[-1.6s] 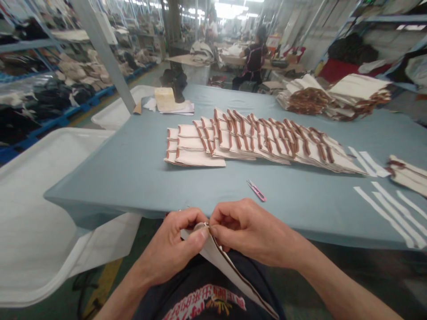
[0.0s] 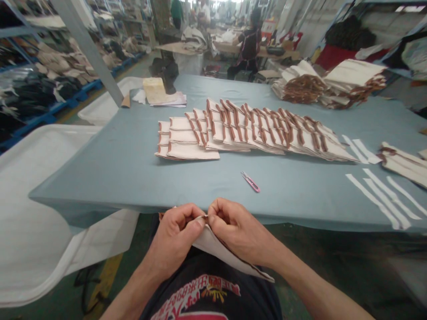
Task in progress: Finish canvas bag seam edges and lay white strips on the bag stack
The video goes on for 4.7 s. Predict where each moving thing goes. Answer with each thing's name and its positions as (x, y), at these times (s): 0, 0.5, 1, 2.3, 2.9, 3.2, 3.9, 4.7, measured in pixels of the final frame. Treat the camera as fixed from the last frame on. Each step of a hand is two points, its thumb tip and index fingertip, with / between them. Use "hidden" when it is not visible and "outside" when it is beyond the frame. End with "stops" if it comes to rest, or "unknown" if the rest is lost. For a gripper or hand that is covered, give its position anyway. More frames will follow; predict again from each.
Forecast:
cream canvas bag with brown trim: (215, 245) (206, 255) (196, 246) (207, 226) (213, 226) (214, 226) (217, 225) (221, 244)
left hand: (205, 219)/(205, 233) (202, 230)/(198, 246) (192, 227)/(193, 241) (204, 226)/(208, 238) (207, 224)/(207, 234) (208, 224)/(208, 233) (216, 223)/(218, 232) (213, 234)/(210, 240)
right hand: (210, 220)/(213, 227) (209, 232)/(208, 238) (207, 247)/(207, 259) (212, 234)/(216, 236) (215, 226)/(218, 239) (216, 227)/(218, 241) (223, 224)/(222, 228) (220, 232)/(222, 236)

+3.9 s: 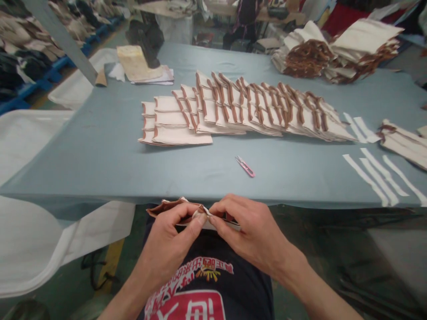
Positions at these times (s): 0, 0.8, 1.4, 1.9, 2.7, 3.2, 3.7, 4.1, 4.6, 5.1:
cream canvas bag with brown trim: (206, 217) (210, 237) (210, 236) (209, 232) (198, 229) (204, 218) (211, 220) (223, 233) (225, 231) (213, 213)
left hand: (204, 214)/(207, 224) (201, 227)/(199, 233) (198, 221)/(195, 235) (200, 224)/(202, 229) (189, 206)/(186, 227) (196, 205)/(197, 215) (206, 208)/(201, 224) (212, 212)/(202, 227) (214, 210)/(212, 216) (219, 219)/(210, 237)
right hand: (212, 216)/(211, 220) (209, 224)/(211, 228) (209, 224)/(211, 230) (211, 224)/(212, 230) (200, 219)/(201, 222) (213, 215)/(215, 223) (219, 213)/(217, 223) (221, 215)/(227, 232) (223, 215)/(229, 229) (225, 219)/(228, 231)

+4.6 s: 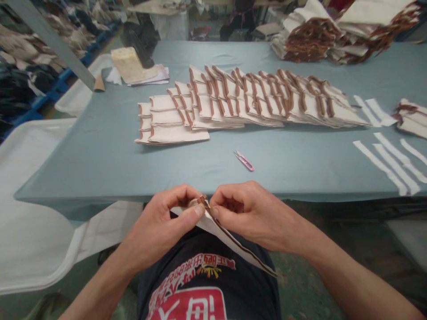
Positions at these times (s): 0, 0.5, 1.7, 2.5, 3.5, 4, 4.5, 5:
cream canvas bag with brown trim: (215, 228) (203, 209) (202, 215) (202, 223) (192, 227) (189, 231) (175, 226) (159, 226)
left hand: (203, 206)/(203, 212) (209, 216)/(201, 234) (199, 215)/(195, 224) unknown
right hand: (212, 211)/(218, 225) (216, 215)/(218, 227) (213, 216)/(213, 224) (218, 234)/(215, 242) (195, 244)/(200, 239) (194, 246)/(202, 247) (177, 240)/(187, 244) (164, 230)/(163, 215)

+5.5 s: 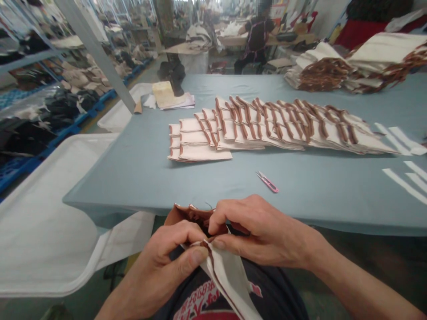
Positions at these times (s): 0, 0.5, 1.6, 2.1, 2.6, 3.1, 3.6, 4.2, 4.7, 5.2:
cream canvas bag with brown trim: (222, 268) (236, 271) (237, 277) (231, 283) (231, 280) (228, 274) (228, 257) (219, 246) (222, 237) (242, 236)
left hand: (207, 246)/(202, 264) (220, 254)/(214, 268) (227, 244)/(214, 267) (221, 264)/(204, 280) (217, 251)/(205, 275) (212, 238)/(198, 254) (214, 228)/(210, 249) (213, 234)/(212, 251) (220, 222)/(216, 234) (251, 226)/(242, 243)
right hand: (214, 241)/(215, 240) (228, 245)/(228, 249) (237, 238)/(248, 261) (231, 244)/(234, 259) (227, 254)/(230, 256) (226, 236)/(232, 241) (220, 229)/(222, 232) (229, 249)/(228, 257) (229, 239)/(231, 249) (253, 242)/(249, 246)

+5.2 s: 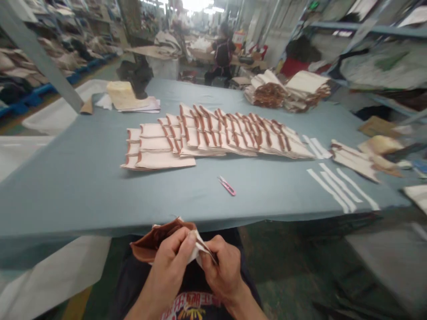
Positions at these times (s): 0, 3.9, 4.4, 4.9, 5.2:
cream canvas bag with brown trim: (193, 247) hidden hidden (211, 238) (187, 267)
white fabric strip: (328, 189) (354, 169) (342, 167) (277, 198) (207, 231)
right hand: (204, 251)/(202, 255) (317, 172)/(315, 174) (294, 176)/(291, 178) (248, 191)/(230, 205) (197, 215)/(192, 231)

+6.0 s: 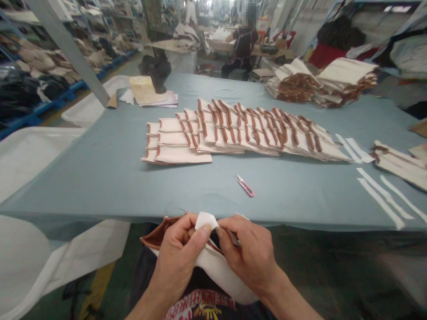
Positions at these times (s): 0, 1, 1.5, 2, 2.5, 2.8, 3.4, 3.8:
cream canvas bag with brown trim: (209, 263) (223, 269) (217, 273) (195, 265) (186, 276) (192, 273) (177, 252) (168, 251)
white fabric strip: (223, 229) (236, 243) (214, 234) (204, 246) (204, 264) (217, 257) (201, 271) (195, 261)
left hand: (211, 225)/(210, 232) (222, 228)/(211, 244) (216, 235)/(213, 250) (181, 222)/(189, 225) (175, 282)/(168, 303) (179, 275)/(183, 288) (182, 255)/(191, 268) (178, 256)/(191, 266)
right hand: (220, 230)/(217, 233) (237, 232)/(236, 238) (234, 231)/(210, 222) (203, 231)/(205, 242) (204, 245)/(204, 261) (210, 242)/(216, 254) (191, 254)/(204, 267) (188, 248)/(198, 259)

